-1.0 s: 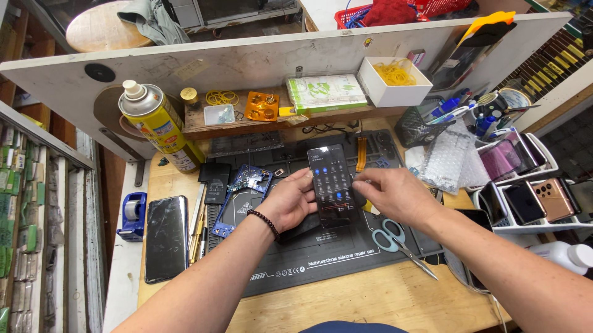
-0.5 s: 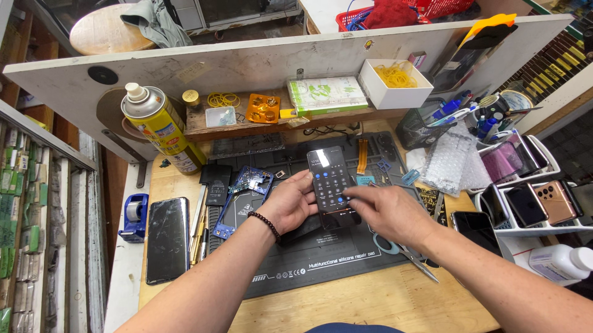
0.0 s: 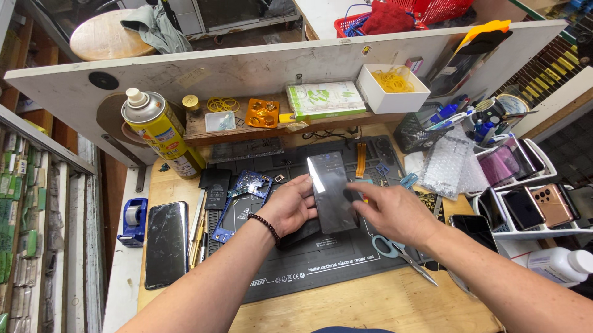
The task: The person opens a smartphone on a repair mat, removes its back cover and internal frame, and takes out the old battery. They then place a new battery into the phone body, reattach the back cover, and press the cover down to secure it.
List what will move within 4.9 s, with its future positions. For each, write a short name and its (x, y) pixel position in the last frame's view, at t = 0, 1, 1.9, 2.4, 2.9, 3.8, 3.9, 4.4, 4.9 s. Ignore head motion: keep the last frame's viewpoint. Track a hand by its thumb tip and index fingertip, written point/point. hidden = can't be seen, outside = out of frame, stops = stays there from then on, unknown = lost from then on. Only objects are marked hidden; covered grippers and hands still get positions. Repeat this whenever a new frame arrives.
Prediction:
right hand: (356, 206)/(348, 185) (360, 210)/(356, 190) (340, 180)/(332, 163) (350, 233)/(346, 223) (358, 231)/(347, 212) (358, 238)/(351, 221) (362, 233)/(358, 212) (359, 212)/(360, 197) (361, 221)/(356, 210)

